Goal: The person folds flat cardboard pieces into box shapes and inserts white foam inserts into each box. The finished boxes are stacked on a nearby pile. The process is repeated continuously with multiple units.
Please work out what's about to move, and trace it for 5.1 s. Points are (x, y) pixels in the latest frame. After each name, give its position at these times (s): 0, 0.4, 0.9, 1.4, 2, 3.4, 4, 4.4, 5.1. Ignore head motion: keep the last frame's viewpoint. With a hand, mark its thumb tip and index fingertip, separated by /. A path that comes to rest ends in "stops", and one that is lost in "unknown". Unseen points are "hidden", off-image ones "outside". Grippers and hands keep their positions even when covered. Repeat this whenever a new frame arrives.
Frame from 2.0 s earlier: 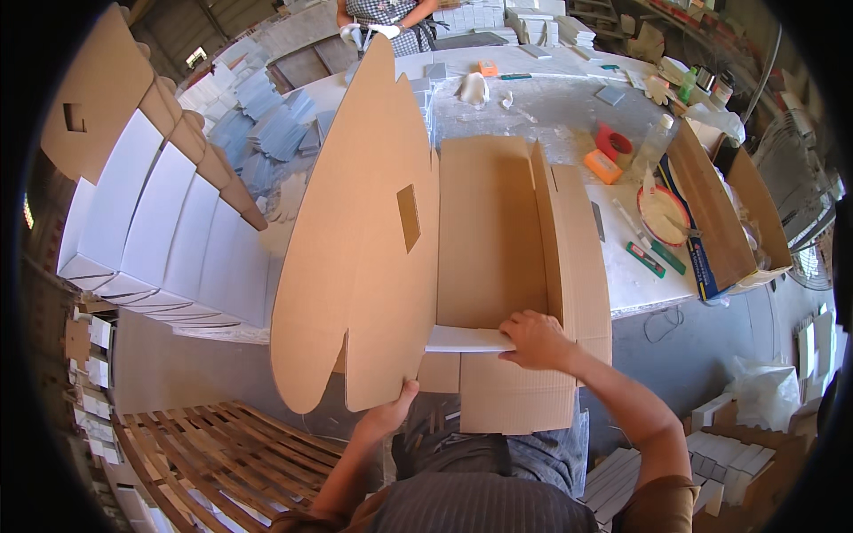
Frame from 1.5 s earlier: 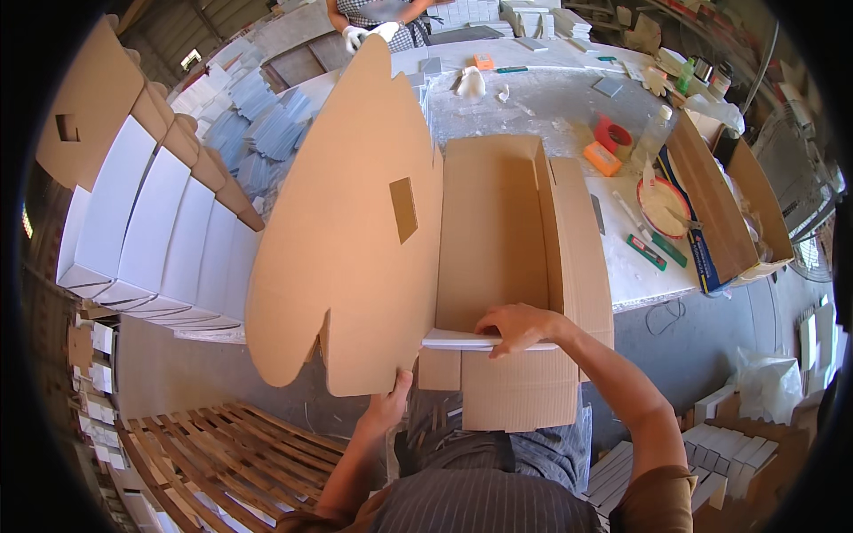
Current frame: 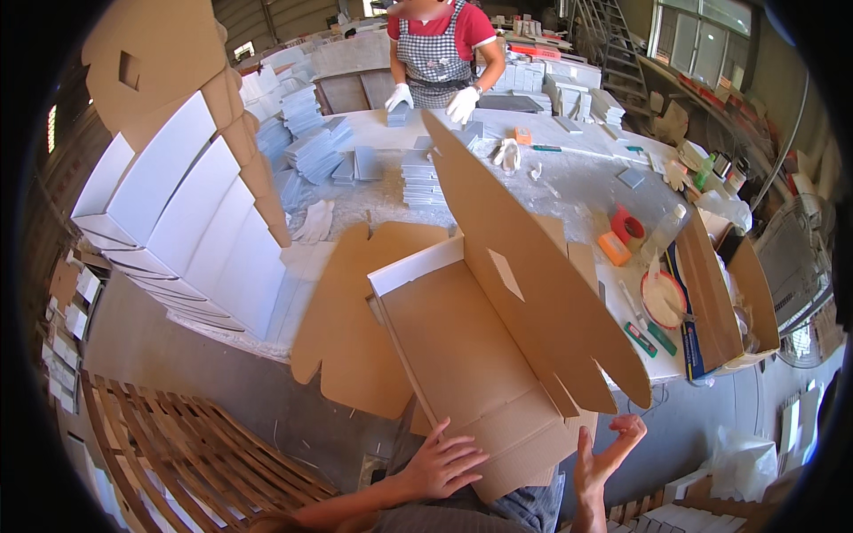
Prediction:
brown and white cardboard box: (490, 313) (497, 313) (528, 308) (517, 319) (519, 329) (519, 322) (520, 317) (570, 189) (122, 85)
left hand: (481, 475)/(484, 454) (456, 481)/(457, 467) (463, 422)/(456, 416) (400, 429)/(415, 409) (392, 402)/(396, 388) (460, 409)/(467, 392) (466, 420)/(461, 405) (432, 358)/(437, 345) (135, 105)/(126, 99)
right hand: (582, 431)/(615, 414) (572, 386)/(570, 376) (587, 391)/(572, 392) (539, 428)/(519, 414) (531, 442)/(531, 445) (524, 434)/(534, 405) (548, 411)/(543, 397) (608, 420)/(597, 379) (544, 413)/(511, 402)

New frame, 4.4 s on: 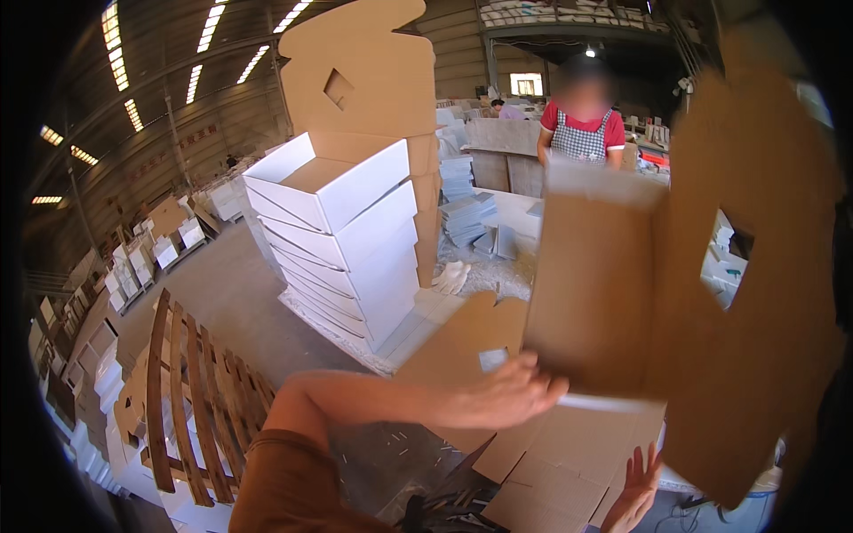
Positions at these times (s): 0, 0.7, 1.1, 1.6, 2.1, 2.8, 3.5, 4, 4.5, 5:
brown and white cardboard box: (660, 293) (346, 107) (358, 136) (364, 129) stops
brown and white cardboard box: (500, 400) (500, 400) (500, 400) (500, 400) (500, 400) (577, 392) (571, 395) (553, 401) (555, 395) (545, 391)
left hand: (534, 395)/(541, 385) (361, 130)/(345, 119) (361, 149)/(360, 121) (399, 221)/(399, 204) (465, 457)/(462, 433) (432, 431)/(433, 423) (460, 492)/(457, 501) (443, 409)/(457, 409) (488, 458)/(490, 449) (477, 444)/(476, 434)
right hand: (642, 483)/(645, 452) (597, 463)/(573, 453) (578, 465)/(557, 460) (590, 486)/(594, 474) (613, 504)/(640, 500) (614, 503)/(633, 500) (613, 493)/(611, 490) (623, 493)/(623, 488) (586, 479)/(596, 469) (585, 503)/(586, 480)

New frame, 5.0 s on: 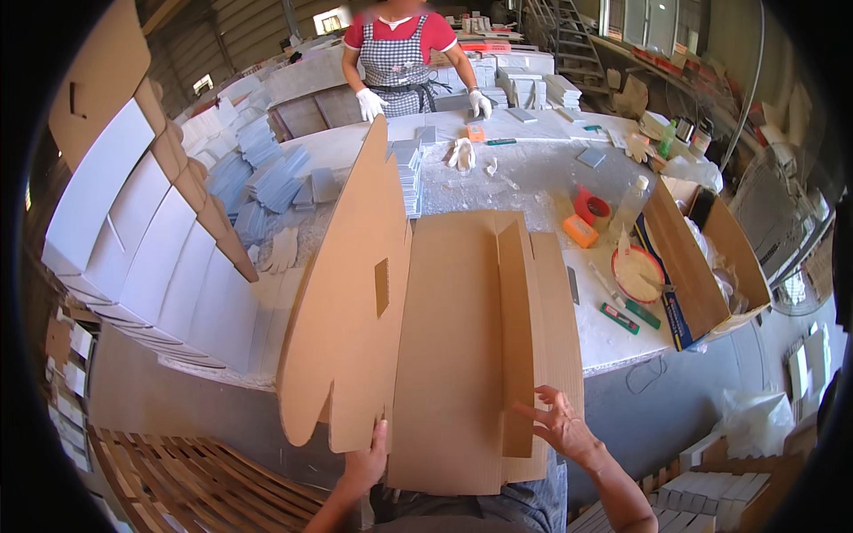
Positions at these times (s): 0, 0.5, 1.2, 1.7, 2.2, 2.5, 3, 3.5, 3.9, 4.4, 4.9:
brown and white cardboard box: (413, 340) (404, 336) (401, 339) (400, 333) (402, 328) (400, 326) (397, 321) (394, 320) (392, 317) (402, 319) (429, 337)
left hand: (382, 425)/(376, 412) (359, 426)/(379, 421) (361, 433)/(375, 420) (360, 428)/(371, 412) (358, 441)/(362, 439) (363, 442)/(363, 440) (363, 442)/(364, 437) (369, 438)/(374, 424) (363, 434)/(374, 421) (355, 429)/(363, 418) (311, 388)/(307, 372)
right hand: (534, 427)/(518, 407) (499, 428)/(491, 420) (505, 449)/(490, 425) (502, 452)/(492, 414) (502, 426)/(498, 410) (497, 404)/(511, 378) (487, 399)/(482, 373) (448, 417)/(452, 393) (453, 427)/(448, 409) (440, 442)/(435, 421) (551, 394)/(551, 372)

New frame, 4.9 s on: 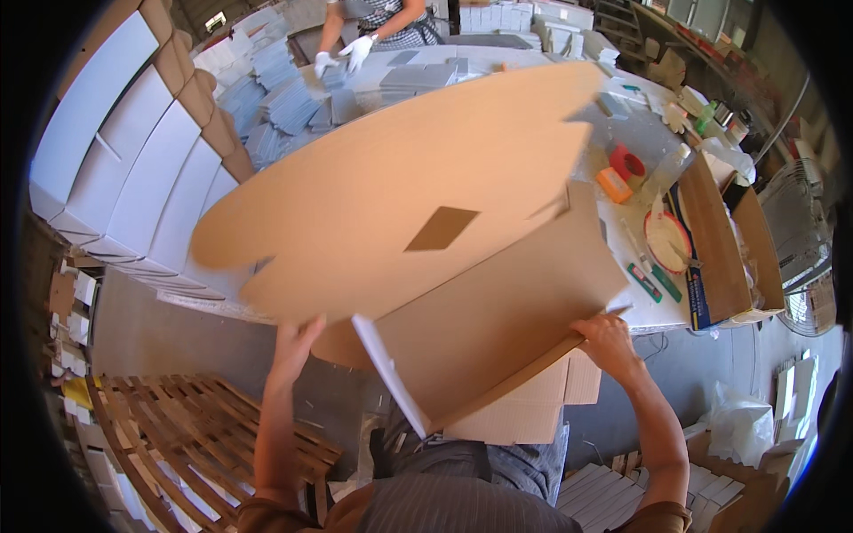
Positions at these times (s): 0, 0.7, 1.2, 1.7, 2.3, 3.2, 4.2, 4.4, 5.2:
brown and white cardboard box: (453, 273) (539, 282) (515, 268) (532, 252) (529, 272) (516, 272) (522, 266) (521, 264) (527, 242)
left hand: (320, 321)/(316, 303) (462, 408)/(470, 372) (469, 445)/(468, 419) (456, 357)/(449, 355) (412, 404)/(430, 366) (407, 359)/(405, 346) (465, 370)/(464, 352) (465, 364)/(466, 352) (450, 355)/(447, 346)
right hand: (572, 353)/(576, 331) (585, 410)/(590, 414) (583, 349)/(590, 337) (585, 352)/(582, 328) (548, 368)/(543, 348) (530, 397)/(539, 375) (538, 388)/(538, 382) (538, 385)/(537, 376) (607, 374)/(595, 347)

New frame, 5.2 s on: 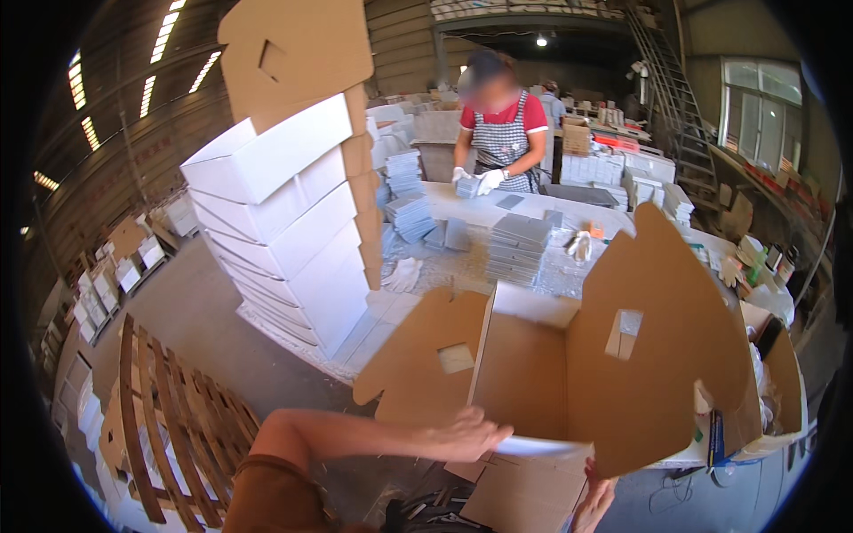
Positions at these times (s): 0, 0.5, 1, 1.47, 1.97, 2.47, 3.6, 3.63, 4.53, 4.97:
brown and white cardboard box: (573, 373) (291, 25) (273, 88) (300, 98) (285, 99) (285, 99) hidden hidden hidden hidden
brown and white cardboard box: (433, 373) (433, 373) (433, 373) (433, 373) (433, 373) (519, 401) (515, 392) (514, 388) (514, 367) (494, 380)
left hand: (494, 443)/(494, 436) (359, 26)/(328, 21) (279, 110)/(270, 105) (286, 114)/(275, 119) (400, 369)/(403, 351) (459, 479)/(461, 456) (424, 429)/(435, 425) (427, 433)/(436, 427) (457, 429)/(465, 425) (430, 436)/(439, 428)
right hand: (613, 476)/(608, 458) (576, 467)/(552, 455) (541, 466)/(519, 462) (536, 468)/(518, 466) (591, 491)/(614, 476) (592, 490)/(619, 485) (582, 473)/(584, 472) (576, 473)/(579, 470) (532, 489)/(537, 483) (546, 480)/(545, 470)

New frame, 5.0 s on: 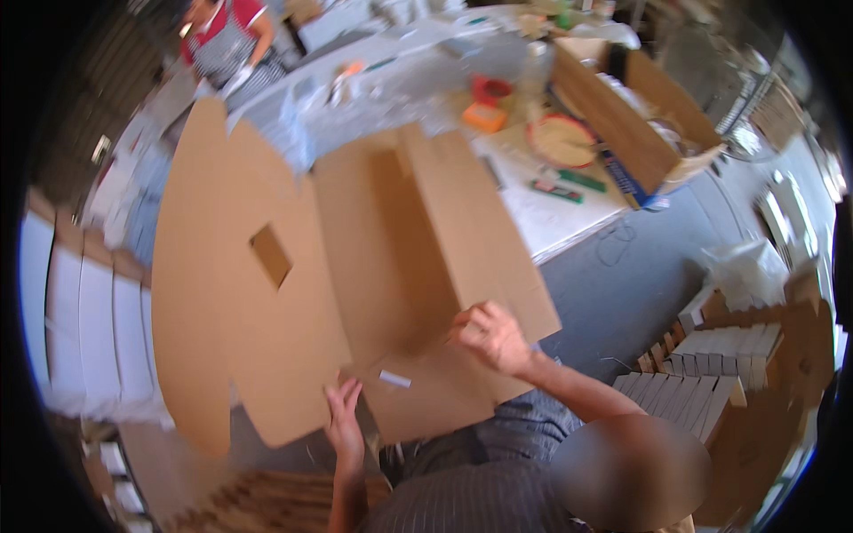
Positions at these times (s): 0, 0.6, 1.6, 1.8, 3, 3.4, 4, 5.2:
brown and white cardboard box: (340, 280) (342, 302) (339, 298) (340, 297) (353, 303) stops
left hand: (326, 394)/(329, 374) (330, 400)/(333, 376) (314, 392)/(324, 368) (306, 393)/(321, 370) (357, 469)/(352, 469) (348, 393)/(350, 379) (334, 406)/(337, 404) (273, 407)/(281, 397)
right hand: (467, 343)/(454, 337) (487, 362)/(458, 348) (489, 345)/(458, 325) (493, 346)/(458, 327) (490, 362)/(466, 327) (492, 359)/(466, 324) (491, 358)/(465, 326) (492, 352)/(464, 322)

